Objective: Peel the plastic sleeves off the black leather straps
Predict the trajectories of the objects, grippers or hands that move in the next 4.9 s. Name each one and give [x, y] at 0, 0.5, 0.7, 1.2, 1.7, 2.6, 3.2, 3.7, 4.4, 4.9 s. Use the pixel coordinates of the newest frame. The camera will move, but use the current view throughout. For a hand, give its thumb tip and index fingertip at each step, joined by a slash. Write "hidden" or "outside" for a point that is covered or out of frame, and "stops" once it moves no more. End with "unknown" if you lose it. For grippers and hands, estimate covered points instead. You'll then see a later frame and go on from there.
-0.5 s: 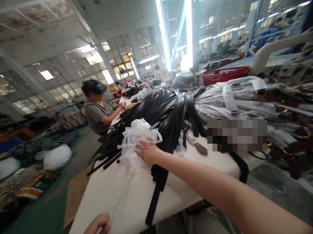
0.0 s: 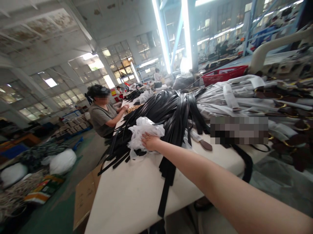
translucent plastic sleeve: hidden outside [147, 217] [165, 167] [163, 157] [160, 169] [157, 162] [153, 160] [154, 170] [161, 166]
black leather strap: hidden hidden hidden hidden hidden [179, 121] [177, 123] [184, 117] [181, 119] [175, 116]

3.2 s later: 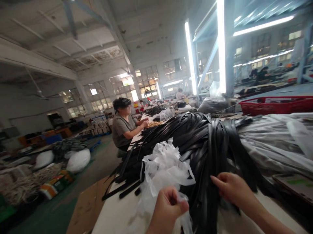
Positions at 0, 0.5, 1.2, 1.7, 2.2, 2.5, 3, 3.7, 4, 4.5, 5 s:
translucent plastic sleeve: [186, 222] [179, 216] outside outside outside outside outside outside outside outside outside
black leather strap: [214, 159] [227, 156] [225, 159] [216, 153] [219, 158] [216, 159] [221, 161] [221, 161] [223, 162] [222, 161] [220, 161]
left hand: [189, 203]/[175, 204] [181, 192]/[177, 197] [190, 196]/[189, 204] [200, 196]/[197, 203] [203, 199]/[202, 208] [203, 199]/[203, 211] [206, 208]/[205, 210] [205, 205]/[204, 211] [205, 206]/[204, 211] [205, 208]/[201, 207] [206, 208]/[205, 216]
right hand: [210, 176]/[220, 188] [227, 169]/[220, 172] [213, 172]/[212, 182] [200, 164]/[203, 172] [201, 165]/[205, 173] [199, 172]/[203, 178] [202, 168]/[207, 177] [202, 171]/[207, 179] [204, 169]/[208, 179] [202, 179]/[208, 186] [198, 182]/[204, 188]

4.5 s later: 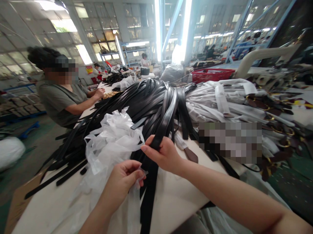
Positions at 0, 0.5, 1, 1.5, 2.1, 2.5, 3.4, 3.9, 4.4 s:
translucent plastic sleeve: [134, 209] [134, 213] [136, 202] [135, 202] [134, 206] [136, 205] hidden hidden hidden
black leather strap: [164, 125] [163, 125] [158, 126] [157, 126] [159, 127] [155, 138] [154, 210] hidden hidden
left hand: [145, 171]/[144, 169] [146, 171]/[145, 177] [141, 164]/[140, 162] [141, 162]/[141, 160] [145, 168]/[140, 162] [147, 169]/[139, 157] outside unknown
right hand: [142, 147]/[148, 152] [139, 152]/[146, 154] [140, 144]/[147, 150] [141, 146]/[146, 152] [137, 151]/[143, 157] [148, 133]/[146, 146] unknown

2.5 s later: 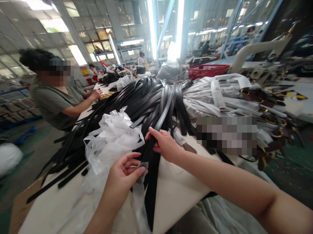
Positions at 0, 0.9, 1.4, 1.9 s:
black leather strap: [154, 135] [156, 201] hidden hidden
left hand: [147, 166]/[139, 155] outside unknown

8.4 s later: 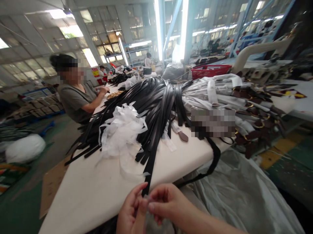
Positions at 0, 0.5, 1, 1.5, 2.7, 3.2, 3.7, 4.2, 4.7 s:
translucent plastic sleeve: [148, 215] [141, 221] [134, 227] outside outside outside outside outside outside
black leather strap: [154, 150] [154, 150] [153, 150] [159, 157] [167, 157] [160, 171] [156, 183] [100, 190] outside
right hand: [148, 209]/[150, 205] [148, 190]/[155, 202] [142, 188]/[141, 207] [171, 192]/[178, 199] [156, 216]/[153, 213] [158, 190]/[145, 195] [146, 189]/[139, 194] [64, 213]/[58, 231] outside

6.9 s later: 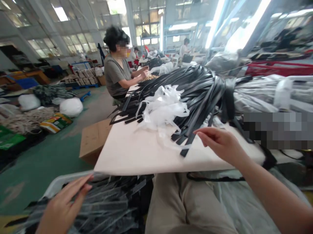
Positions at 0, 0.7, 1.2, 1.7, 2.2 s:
translucent plastic sleeve: hidden [162, 141] [178, 157] [200, 179] [187, 182]
left hand: [91, 188]/[93, 177] [160, 160]/[158, 165] unknown
right hand: [197, 137]/[193, 137] [164, 120]/[159, 116] [165, 118]/[160, 112] [204, 176]/[203, 180] [191, 168]/[191, 163]

